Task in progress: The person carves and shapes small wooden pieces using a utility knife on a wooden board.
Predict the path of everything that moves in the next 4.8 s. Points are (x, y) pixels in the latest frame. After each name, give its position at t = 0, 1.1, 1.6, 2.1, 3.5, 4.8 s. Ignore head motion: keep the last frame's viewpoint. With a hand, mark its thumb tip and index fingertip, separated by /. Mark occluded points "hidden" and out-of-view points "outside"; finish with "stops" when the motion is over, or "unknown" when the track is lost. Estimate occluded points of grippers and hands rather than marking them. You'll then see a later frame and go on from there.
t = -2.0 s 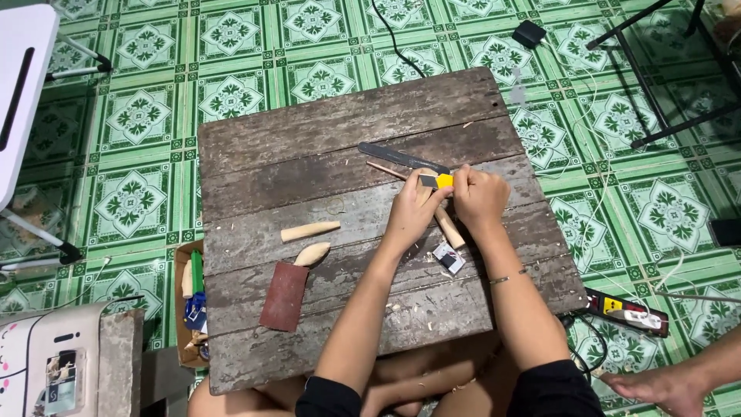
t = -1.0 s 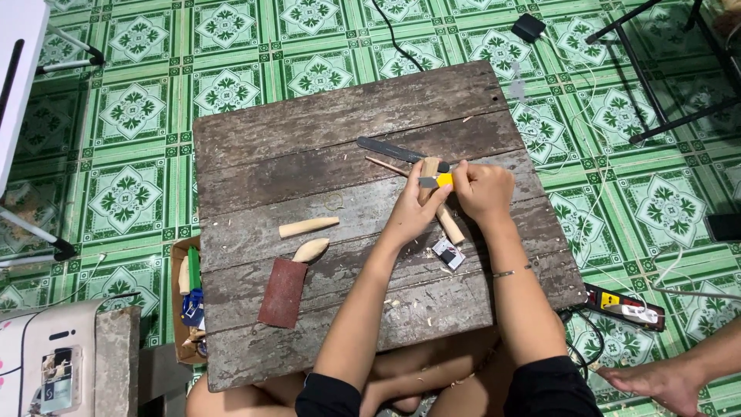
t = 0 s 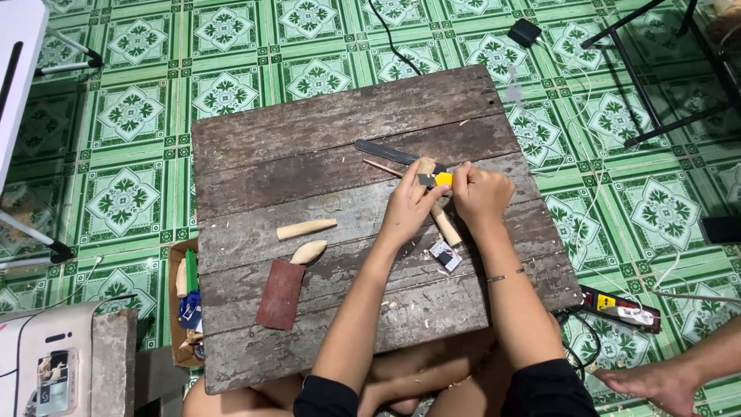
left hand: (450, 187)/(432, 160) (441, 193)/(425, 146) (448, 188)/(435, 158) (447, 196)/(431, 151) stops
right hand: (466, 164)/(469, 191) (452, 172)/(456, 197) (462, 165)/(463, 188) (453, 174)/(458, 196) stops

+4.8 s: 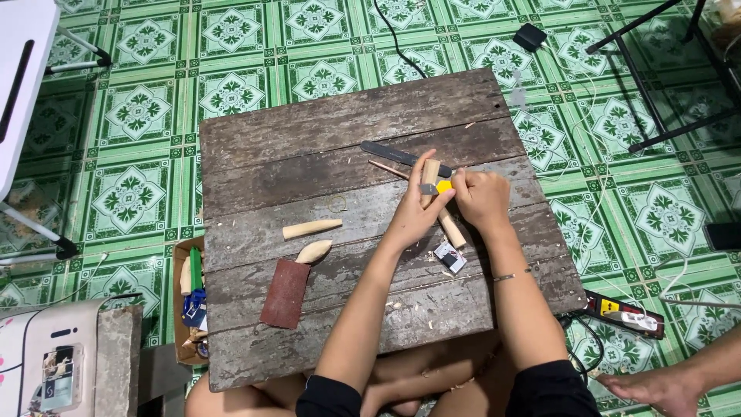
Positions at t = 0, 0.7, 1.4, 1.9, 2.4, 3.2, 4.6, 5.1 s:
left hand: (454, 189)/(435, 149) (452, 187)/(435, 158) (458, 193)/(434, 157) (454, 194)/(443, 165) (453, 194)/(441, 164) (450, 190)/(440, 161) (452, 189)/(438, 198) (460, 190)/(445, 196)

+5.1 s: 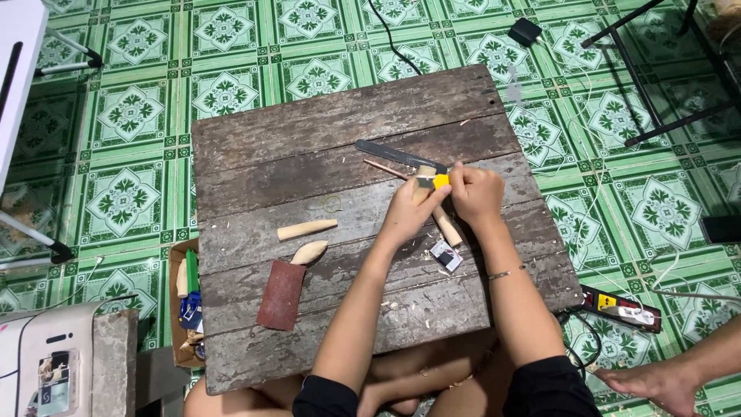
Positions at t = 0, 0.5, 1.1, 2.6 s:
left hand: (456, 187)/(441, 194) (451, 188)/(436, 197) (457, 187)/(447, 186) (451, 188)/(431, 164)
right hand: (459, 165)/(458, 193) (463, 162)/(463, 189) (455, 167)/(459, 193) (464, 159)/(472, 191)

